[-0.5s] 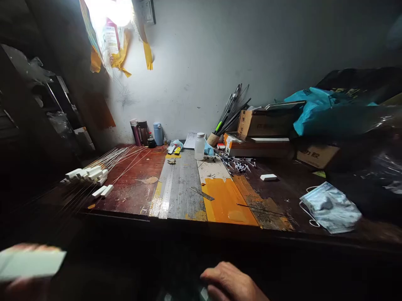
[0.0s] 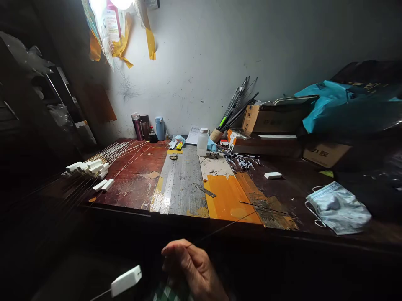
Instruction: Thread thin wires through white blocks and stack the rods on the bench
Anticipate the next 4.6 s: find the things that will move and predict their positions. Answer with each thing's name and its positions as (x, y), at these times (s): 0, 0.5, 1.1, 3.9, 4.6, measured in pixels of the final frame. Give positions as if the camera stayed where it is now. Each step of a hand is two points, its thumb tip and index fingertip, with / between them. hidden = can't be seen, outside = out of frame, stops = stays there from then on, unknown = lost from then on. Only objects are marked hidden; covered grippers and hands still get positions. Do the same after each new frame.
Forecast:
white block on thin wire: (100, 185) (100, 185) (100, 185) hidden outside
right hand: (179, 242)/(161, 254) (170, 199)/(169, 197) (167, 201)/(164, 192) (166, 268)/(163, 271) unknown

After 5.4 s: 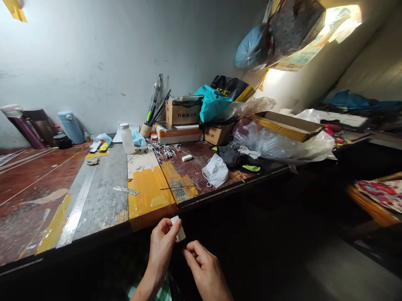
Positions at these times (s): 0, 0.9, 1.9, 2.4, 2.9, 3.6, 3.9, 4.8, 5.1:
white block on thin wire: (178, 228) (177, 235) (177, 239) (173, 227) (178, 232) (174, 234) (175, 237) (175, 230) (177, 227)
left hand: (181, 220)/(179, 230) (181, 224)/(176, 236) (180, 228)/(177, 239) (175, 217)/(174, 227) (182, 222)/(179, 231) (176, 222)/(172, 235) (177, 226)/(173, 238) (177, 218)/(175, 229) (180, 216)/(176, 227)
right hand: (184, 250)/(185, 258) (182, 253)/(182, 267) (181, 259)/(180, 275) unknown

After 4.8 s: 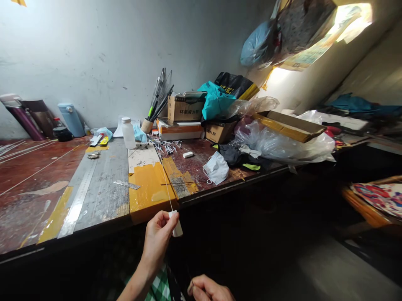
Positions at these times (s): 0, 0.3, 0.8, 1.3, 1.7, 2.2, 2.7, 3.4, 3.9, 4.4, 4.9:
white block on thin wire: (176, 224) (177, 221) (178, 224) (174, 225) (172, 224) (176, 225) (177, 224) (176, 223) (174, 211) (189, 234) (203, 256)
left hand: (178, 212)/(176, 223) (181, 211)/(177, 221) (182, 214)/(178, 225) (177, 214)/(173, 226) (175, 213)/(171, 225) (179, 213)/(176, 227) (180, 213)/(176, 225) (177, 212)/(177, 224) (180, 211)/(181, 203) (225, 298)/(220, 292) (193, 261)/(196, 240)

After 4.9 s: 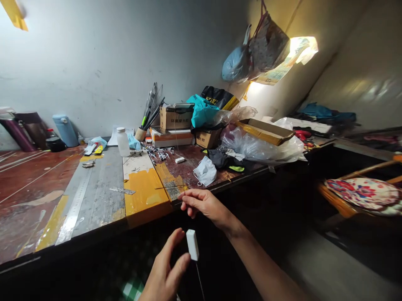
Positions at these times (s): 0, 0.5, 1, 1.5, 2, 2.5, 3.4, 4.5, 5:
white block on thin wire: (193, 245) (170, 224) (168, 215) (170, 216) (169, 218) (167, 217) (170, 217) stops
left hand: (185, 253)/(188, 235) (174, 224)/(172, 230) (171, 211)/(170, 219) (172, 212)/(171, 219) (172, 213)/(170, 222) (171, 213)/(168, 221) (173, 213)/(171, 221) stops
right hand: (182, 198)/(177, 200) (163, 180)/(164, 184) (173, 188)/(175, 191) (175, 238)/(175, 246) (174, 240)/(174, 250) (171, 242)/(171, 249) (176, 241)/(175, 254) (176, 233)/(173, 246) (174, 232)/(176, 242)

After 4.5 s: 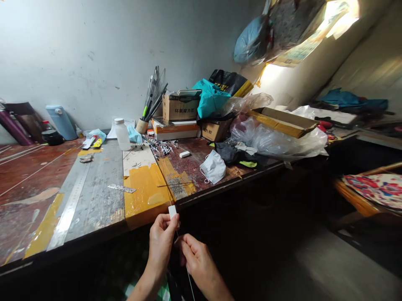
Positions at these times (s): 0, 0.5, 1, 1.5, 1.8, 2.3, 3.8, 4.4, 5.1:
white block on thin wire: (174, 217) (173, 217) (173, 218) (173, 196) (187, 232) (166, 247) (136, 229) (131, 230) (7, 262)
left hand: (178, 213)/(176, 221) (176, 213)/(174, 220) (177, 214)/(175, 221) (176, 198)/(180, 198) (190, 233)/(190, 236) (166, 250)/(166, 248) (137, 227)/(142, 234) (133, 228)/(136, 232) (12, 255)/(22, 265)
right hand: (180, 238)/(177, 252) (178, 237)/(180, 248) (181, 243)/(179, 254) (202, 238)/(196, 234) (224, 205)/(209, 192) (190, 214)/(186, 216) (144, 182)/(145, 187) (141, 183)/(148, 184) (71, 207)/(67, 202)

